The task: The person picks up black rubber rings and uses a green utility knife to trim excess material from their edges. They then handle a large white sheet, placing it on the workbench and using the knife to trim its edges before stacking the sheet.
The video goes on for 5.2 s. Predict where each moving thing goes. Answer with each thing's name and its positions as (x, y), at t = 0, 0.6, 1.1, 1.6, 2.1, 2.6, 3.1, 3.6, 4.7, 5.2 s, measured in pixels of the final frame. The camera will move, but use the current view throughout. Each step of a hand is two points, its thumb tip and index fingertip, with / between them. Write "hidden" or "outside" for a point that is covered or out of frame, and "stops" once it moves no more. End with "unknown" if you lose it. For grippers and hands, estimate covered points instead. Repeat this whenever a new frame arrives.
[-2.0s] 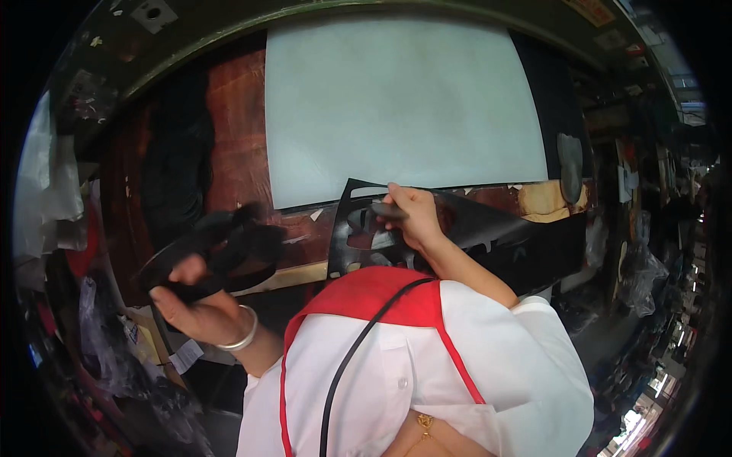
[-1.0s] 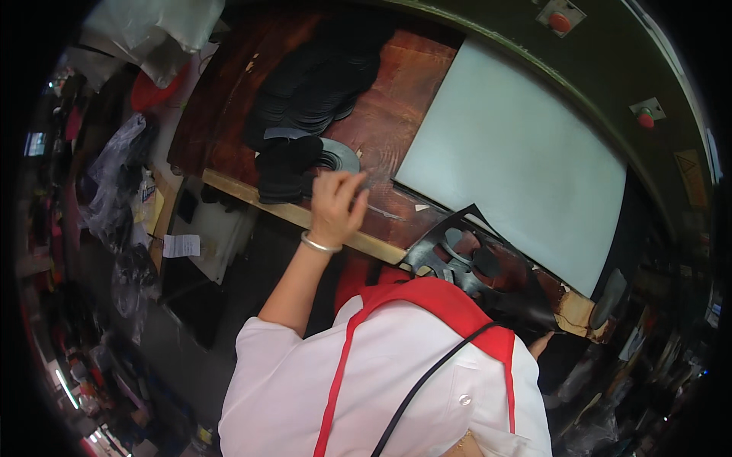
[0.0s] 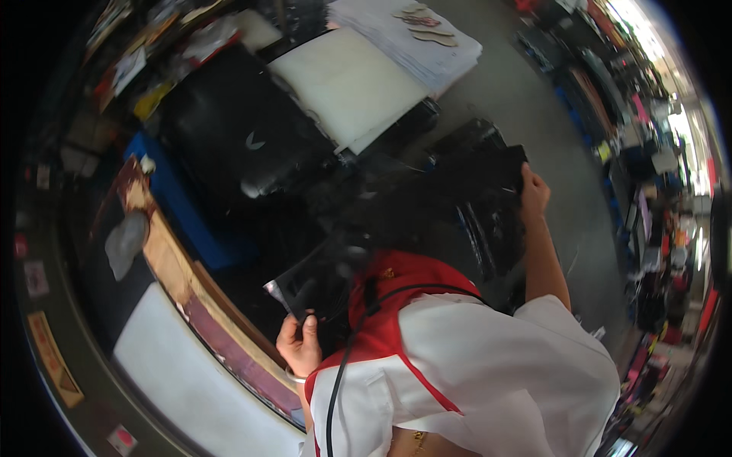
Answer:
black rubber sheet with cut-out holes: (395, 223) (546, 146) (494, 160) (494, 160) (494, 160) hidden hidden hidden hidden hidden
left hand: (311, 316)/(309, 311) (479, 166)/(479, 163) (407, 223)/(403, 222) (373, 280)/(371, 275) (328, 402)/(317, 399) (345, 453)/outside outside outside outside outside
right hand: (524, 162)/(522, 183) (626, 112)/(624, 122) (499, 204)/(499, 199) (431, 179)/(429, 171) (305, 305)/(301, 300) (234, 355)/(236, 355) (292, 422)/(293, 422) (354, 453)/outside stops

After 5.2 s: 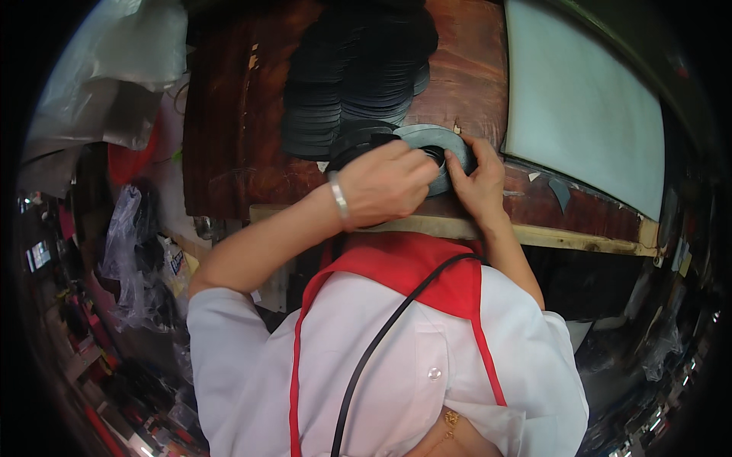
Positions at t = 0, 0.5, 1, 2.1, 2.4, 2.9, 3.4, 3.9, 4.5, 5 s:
thick stack of black U-shaped rubber pieces: (406, 158) (399, 165) (390, 170) (388, 164) (395, 154) (403, 158) (422, 167) (401, 177) (422, 212) (515, 201)
left hand: (404, 193)/(409, 184) (385, 213)/(384, 188) (339, 180)/(337, 146) (360, 192)/(359, 162) (347, 172)/(352, 151) (334, 165)/(340, 143) (423, 171)/(430, 130) (429, 170)/(419, 141) (398, 215)/(424, 143) (402, 92)/(406, 40)
right hand: (448, 153)/(461, 137) (448, 161)/(465, 139) (447, 160)/(465, 137) (399, 206)/(415, 170) (398, 189)/(400, 176) (448, 171)/(457, 167) (446, 189)/(465, 166) (443, 180)/(463, 156) (455, 289)/(412, 208) (528, 222)/(517, 167)

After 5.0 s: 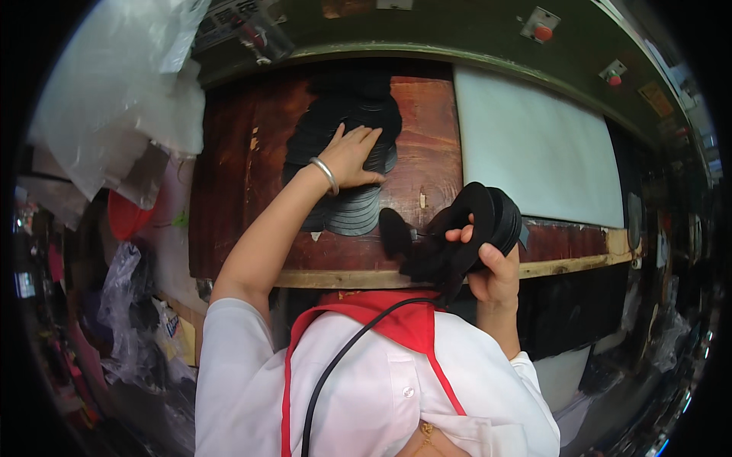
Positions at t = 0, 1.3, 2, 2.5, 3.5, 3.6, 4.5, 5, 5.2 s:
thick stack of black U-shaped rubber pieces: (463, 234) (534, 215) (512, 238) (534, 244) (548, 284) (550, 283) (517, 272) (484, 274) (485, 269)
small stack of black U-shaped rubber pieces: (357, 143) (280, 75) (387, 160) (308, 100) hidden hidden hidden hidden hidden
left hand: (377, 170)/(377, 126) (283, 81)/(266, 36) (390, 175)/(374, 107) (340, 124)/(342, 83) (470, 242)/(479, 214) (463, 237)/(473, 213) (456, 250)/(458, 201) (478, 273)/(503, 225) (464, 249)/(492, 202)
right hand: (482, 252)/(469, 214) (593, 256)/(554, 204) (579, 271)/(542, 234) (575, 261)/(555, 227) (606, 340)/(598, 306) (604, 341)/(596, 307) (551, 330)/(534, 274) (541, 322)/(482, 263) (546, 297)/(482, 252)

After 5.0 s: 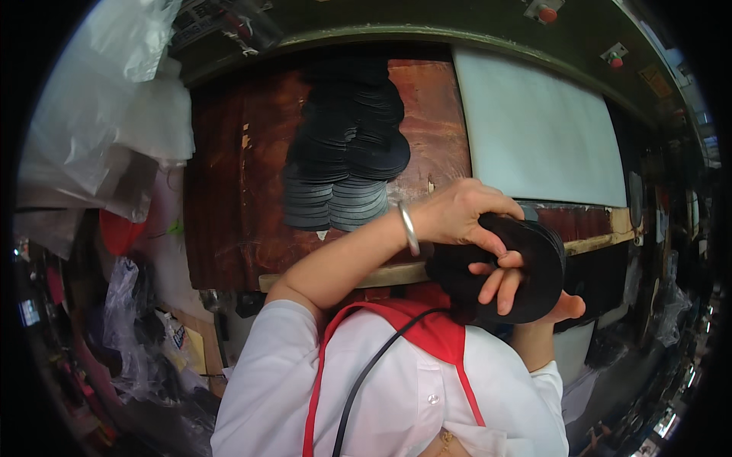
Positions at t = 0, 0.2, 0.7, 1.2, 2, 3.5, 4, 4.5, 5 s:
thick stack of black U-shaped rubber pieces: (506, 268) (506, 263) (515, 219) (471, 188) (303, 290) (437, 339) (472, 369) (498, 362) (493, 363)
green-handled spray gun with hose: hidden hidden hidden hidden (139, 329) hidden (322, 316) (344, 318) (344, 320)
left hand: (499, 267)/(520, 215) (482, 242)/(508, 192) (384, 160)/(386, 120) (451, 189)/(438, 135) (325, 372)/(248, 269) (246, 278)/(247, 238) (329, 340)/(310, 311) (353, 340)/(335, 312) (353, 340)/(338, 312)
right hand: (564, 316)/(506, 260) (569, 291)/(502, 246) (548, 233)/(528, 203) (517, 235)/(460, 172) (442, 296)/(291, 199) (431, 392)/(435, 339) outside/(531, 327) outside/(558, 335) outside/(553, 336)

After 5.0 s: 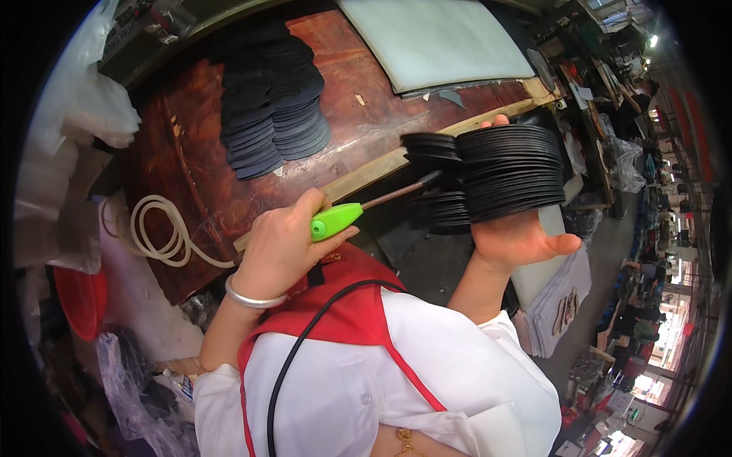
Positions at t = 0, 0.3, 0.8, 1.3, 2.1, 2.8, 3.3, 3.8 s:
thick stack of black U-shaped rubber pieces: (494, 175) (482, 186) (499, 185) (504, 184) (506, 189) (520, 205) (474, 246) (443, 305)
green-handled spray gun with hose: (336, 221) (332, 235) (326, 228) (321, 246) (300, 201) (254, 207) (240, 217) (280, 260)
left hand: (355, 236)/(327, 215) (343, 245)/(315, 225) (338, 234)/(310, 214) (334, 257)/(306, 233) (327, 226)/(294, 205) (266, 221)/(265, 214) (268, 233)/(270, 214) (298, 282)/(274, 258)
right hand: (588, 242)/(526, 129) (578, 258)/(510, 128) (591, 265)/(531, 136) (595, 261)/(542, 136) (602, 252)/(532, 135) (525, 253)/(510, 178) (472, 310)/(453, 267) (480, 353)/(448, 346)

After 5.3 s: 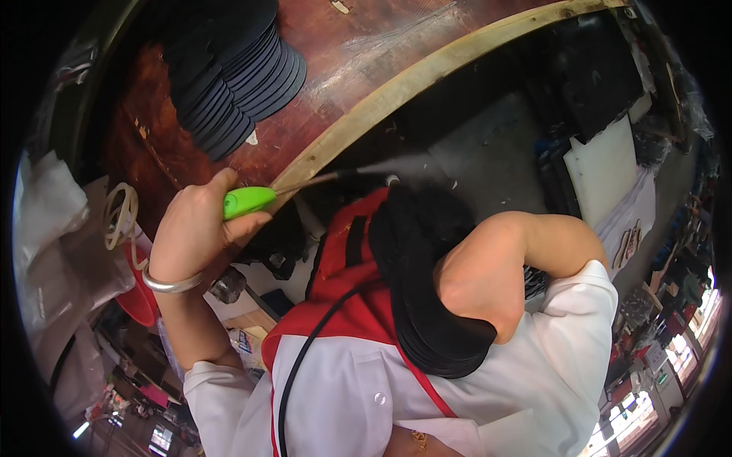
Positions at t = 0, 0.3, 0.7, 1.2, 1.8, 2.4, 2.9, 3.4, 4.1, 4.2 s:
thick stack of black U-shaped rubber pieces: (429, 291) (431, 287) (432, 285) (444, 283) (442, 324) (450, 330) (447, 338) (451, 346) (458, 323) (460, 320)
green-handled spray gun with hose: (248, 201) (253, 226) (249, 186) (372, 181) (381, 167) (380, 188) (415, 208) (409, 185) (389, 198) (392, 199)
left hand: (263, 239)/(238, 212) (274, 255)/(242, 217) (264, 204)/(235, 179) (373, 191)/(347, 172) (383, 178)/(358, 164) (384, 197)/(365, 185) (419, 220)/(399, 200) (408, 196)/(383, 178) (394, 211)/(374, 195) (399, 212)/(380, 194)
right hand: (486, 325)/(488, 301) (491, 316)/(496, 291) (487, 314)/(490, 291) (481, 333)/(451, 318) (451, 366)/(420, 345) (455, 366)/(423, 341) (450, 379)/(431, 353) (459, 386)/(440, 379) (463, 363)/(434, 337) (465, 360)/(434, 336)

